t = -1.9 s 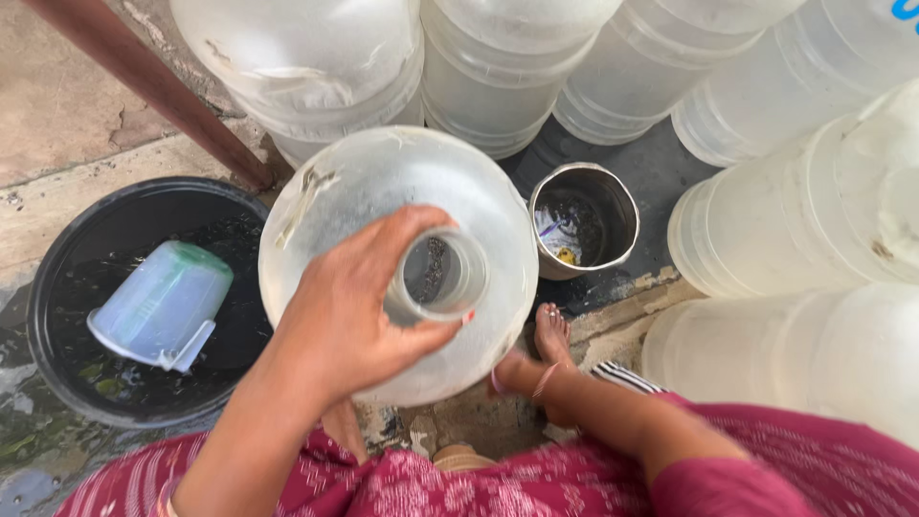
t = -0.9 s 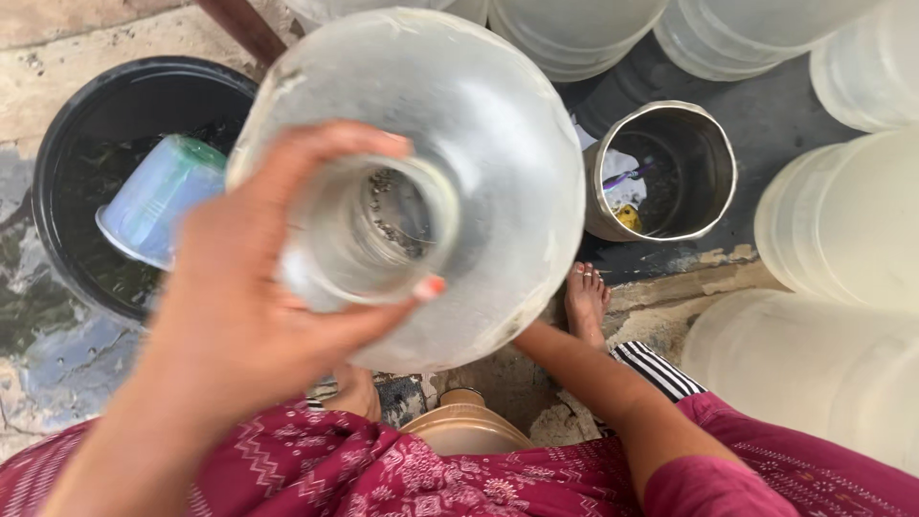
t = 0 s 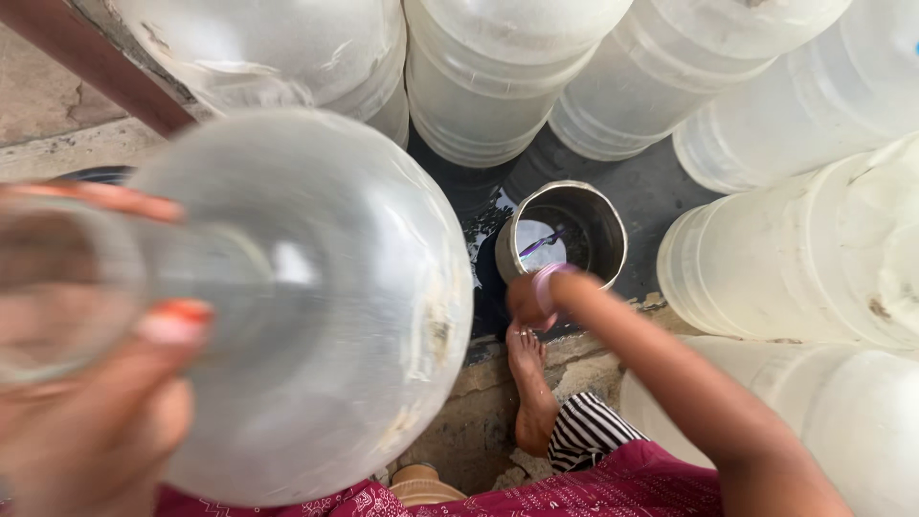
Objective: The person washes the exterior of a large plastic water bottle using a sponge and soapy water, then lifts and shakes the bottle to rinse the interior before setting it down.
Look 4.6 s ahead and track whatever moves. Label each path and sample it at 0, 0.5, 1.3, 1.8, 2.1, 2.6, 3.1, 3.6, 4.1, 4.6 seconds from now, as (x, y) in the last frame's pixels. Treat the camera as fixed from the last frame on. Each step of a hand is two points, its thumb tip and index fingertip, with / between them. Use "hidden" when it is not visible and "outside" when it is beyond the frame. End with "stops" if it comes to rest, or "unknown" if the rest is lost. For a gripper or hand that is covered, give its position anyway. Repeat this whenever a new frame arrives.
large clear plastic water bottle: (287, 304) (329, 263) (272, 327) (231, 422) (231, 457) outside outside (258, 513) outside (260, 370)
yellow sponge: (548, 274) (538, 265) (551, 243) (570, 247) (494, 264) hidden hidden outside (335, 390) (264, 351)
left hand: (248, 305)/(158, 213) (346, 274)/(277, 193) (340, 293)/(290, 212) (313, 344)/(259, 247) (315, 371)/(256, 268) (311, 384)/(274, 328) (323, 356)/(320, 341) (349, 369)/(320, 302) (324, 343)/(317, 325) (99, 244)/(91, 237)
right hand: (518, 319)/(528, 317) (552, 279)/(552, 270) (573, 234)/(578, 225) (630, 190)/(624, 178) (565, 194)/(543, 182) (411, 301)/(397, 235) (459, 302)/(460, 264) (402, 339)/(401, 295) (435, 239)/(419, 200) (363, 272)/(393, 195)

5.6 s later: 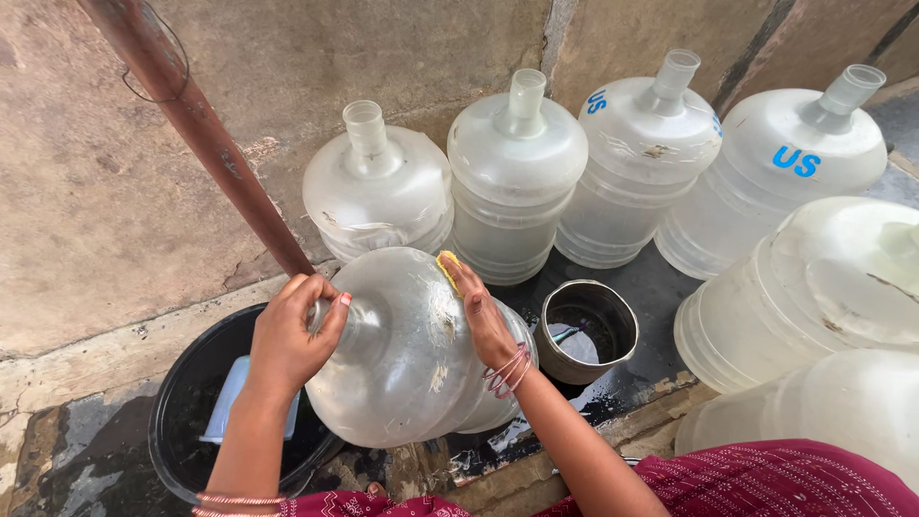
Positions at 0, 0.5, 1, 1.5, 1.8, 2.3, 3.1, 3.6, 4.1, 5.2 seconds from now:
large clear plastic water bottle: (414, 348) (411, 334) (414, 328) (402, 317) (392, 306) (390, 301) (390, 306) (365, 358) (340, 366) (359, 336)
yellow sponge: (448, 269) (469, 282) (396, 284) (388, 271) (396, 270) (400, 268) (400, 276) (407, 282) (412, 287) (408, 297)
black plastic basin with a blue mug: (247, 405) (247, 405) (247, 405) (274, 373) (263, 367) (234, 362) (181, 387) stops
left hand: (347, 299)/(332, 305) (351, 285)/(330, 293) (278, 336)/(252, 342) (287, 445)/(249, 476) (279, 448)/(237, 470) (211, 444)/(176, 441) (126, 403)/(79, 410) (320, 267)/(292, 238) (241, 312)/(228, 306) (237, 301)/(225, 299)
right hand: (485, 296)/(454, 264) (506, 279)/(468, 261) (359, 319)/(381, 251) (348, 306)/(384, 249) (354, 300)/(384, 254) (360, 296)/(381, 254) (358, 292)/(386, 250) (305, 318)/(310, 264) (423, 275)/(421, 273) (429, 326)/(421, 293)

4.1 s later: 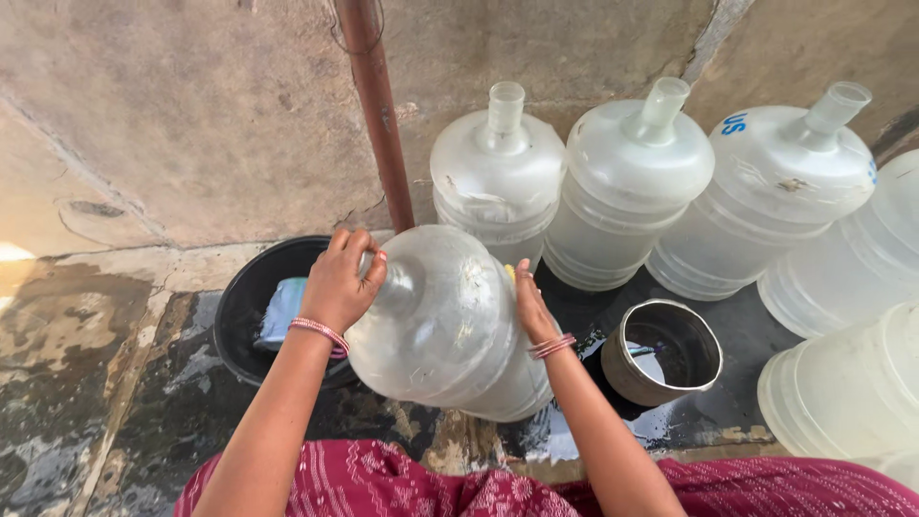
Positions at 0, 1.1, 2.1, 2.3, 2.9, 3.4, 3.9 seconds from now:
large clear plastic water bottle: (448, 322) (461, 303) (475, 311) (470, 312) (472, 318) (484, 322) (479, 323)
yellow sponge: (510, 273) (505, 280) (522, 282) (573, 310) (490, 248) (429, 336) (429, 352)
left hand: (383, 258)/(372, 251) (375, 249)/(365, 247) (376, 246)/(360, 250) (372, 248)/(356, 253) (383, 262)/(367, 262) (400, 254)/(384, 256) (413, 254)/(398, 256)
right hand: (525, 263)/(517, 263) (521, 310)/(515, 280) (540, 309)/(532, 283) (569, 322)/(581, 310) (509, 261)/(491, 251) (425, 376)/(432, 322) (386, 416)/(409, 338)

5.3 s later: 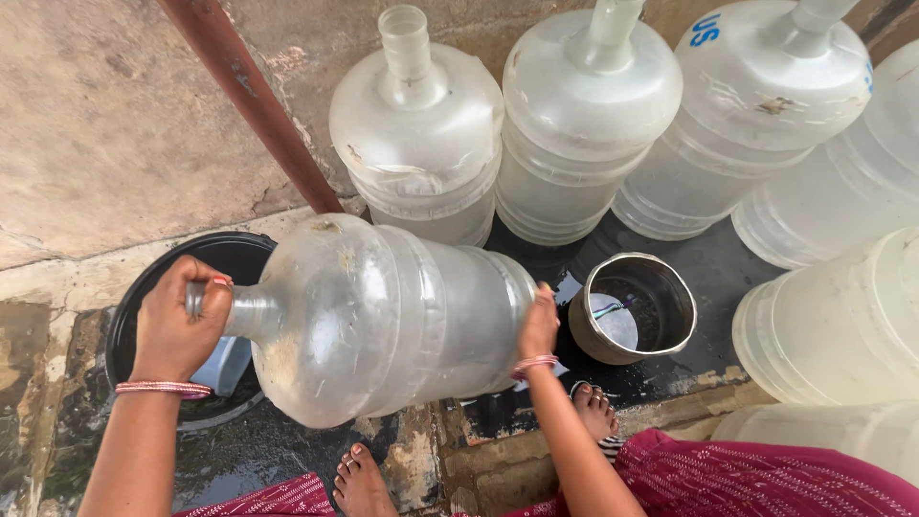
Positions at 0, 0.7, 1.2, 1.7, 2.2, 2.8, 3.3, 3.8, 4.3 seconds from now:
large clear plastic water bottle: (385, 322) (394, 321) (404, 329) (403, 334) (406, 331) (408, 332) (399, 350) (386, 350) (388, 347)
yellow sponge: (541, 293) (544, 344) (553, 298) (462, 300) (530, 302) (479, 301) (402, 254) (354, 247) (284, 392)
left hand: (219, 284)/(218, 286) (218, 282)/(217, 286) (265, 291)/(232, 296) (257, 297)/(223, 301) (262, 298)/(227, 300) (271, 299)/(235, 289) (272, 301)/(243, 299) (276, 301)/(250, 290) (273, 284)/(256, 286)
right hand: (546, 294)/(539, 286) (575, 317)/(528, 319) (549, 317)/(551, 292) (459, 348)/(476, 299) (512, 326)/(531, 298) (467, 349)/(486, 301) (413, 281)/(402, 252) (331, 311)/(344, 252) outside/(265, 402)

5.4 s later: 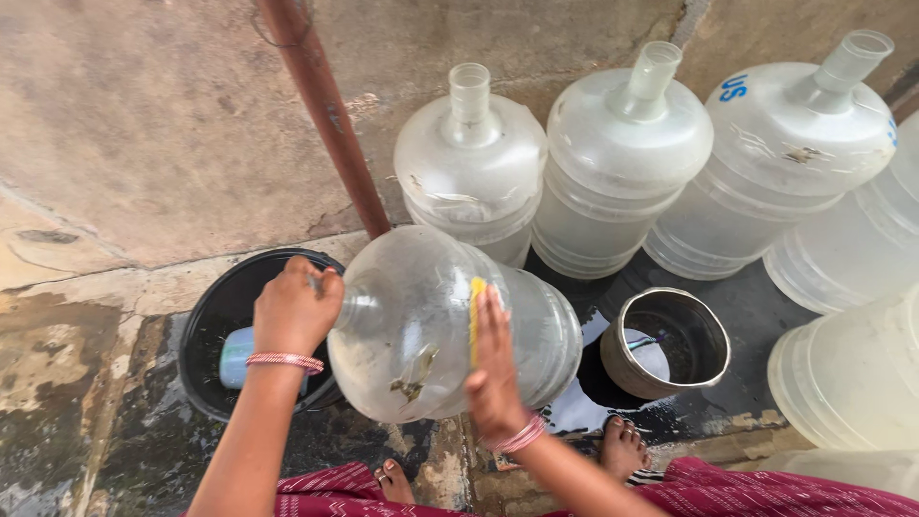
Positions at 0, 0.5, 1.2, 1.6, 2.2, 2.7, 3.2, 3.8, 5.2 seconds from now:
yellow sponge: (477, 304) (566, 299) (581, 325) (590, 338) (553, 311) (528, 302) (501, 292) (470, 307) (408, 281)
left hand: (333, 272)/(314, 280) (320, 276)/(304, 283) (313, 274)/(299, 283) (322, 280)/(293, 290) (328, 292)/(299, 293) (335, 282)/(308, 287) (341, 290)/(310, 289) (336, 287)/(308, 288) (350, 288)/(322, 281)
right hand: (483, 372)/(494, 301) (556, 303)/(564, 291) (580, 328)/(582, 321) (616, 317)/(565, 325) (544, 328)/(562, 304) (594, 335)/(570, 335) (508, 323)/(517, 292) (476, 338)/(496, 292) (380, 348)/(388, 284)

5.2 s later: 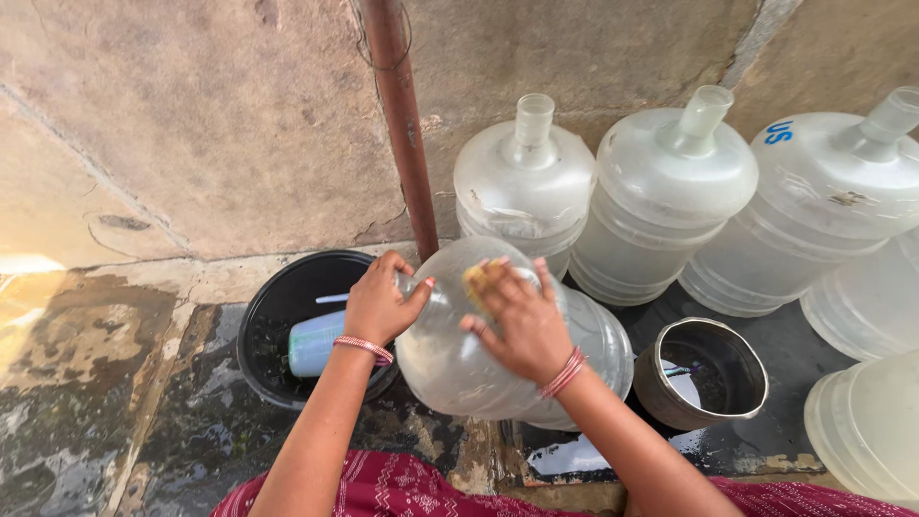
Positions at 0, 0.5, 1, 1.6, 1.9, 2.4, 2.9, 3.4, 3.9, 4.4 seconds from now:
large clear plastic water bottle: (503, 336) (513, 333) (513, 329) (518, 327) (512, 325) (514, 330) (513, 340) (510, 340) (522, 335) (519, 330)
yellow sponge: (485, 279) (543, 302) (588, 320) (573, 354) (581, 308) (631, 344) (635, 347) (546, 307) (626, 331) (563, 330)
left hand: (428, 284)/(403, 276) (437, 277)/(412, 271) (426, 281)/(403, 275) (416, 282)/(396, 282) (414, 282)/(394, 283) (409, 287)/(390, 290) (413, 295)/(376, 295) (408, 290)/(371, 290) (435, 297)/(415, 267) (425, 287)/(399, 283)
right hand: (457, 336)/(467, 280) (416, 446)/(410, 383) (584, 345)/(596, 315) (553, 381)/(581, 345) (575, 338)/(585, 305) (635, 349)/(619, 347) (654, 336)/(625, 335) (541, 363)/(550, 308) (624, 338)/(622, 332) (546, 376)/(570, 330)

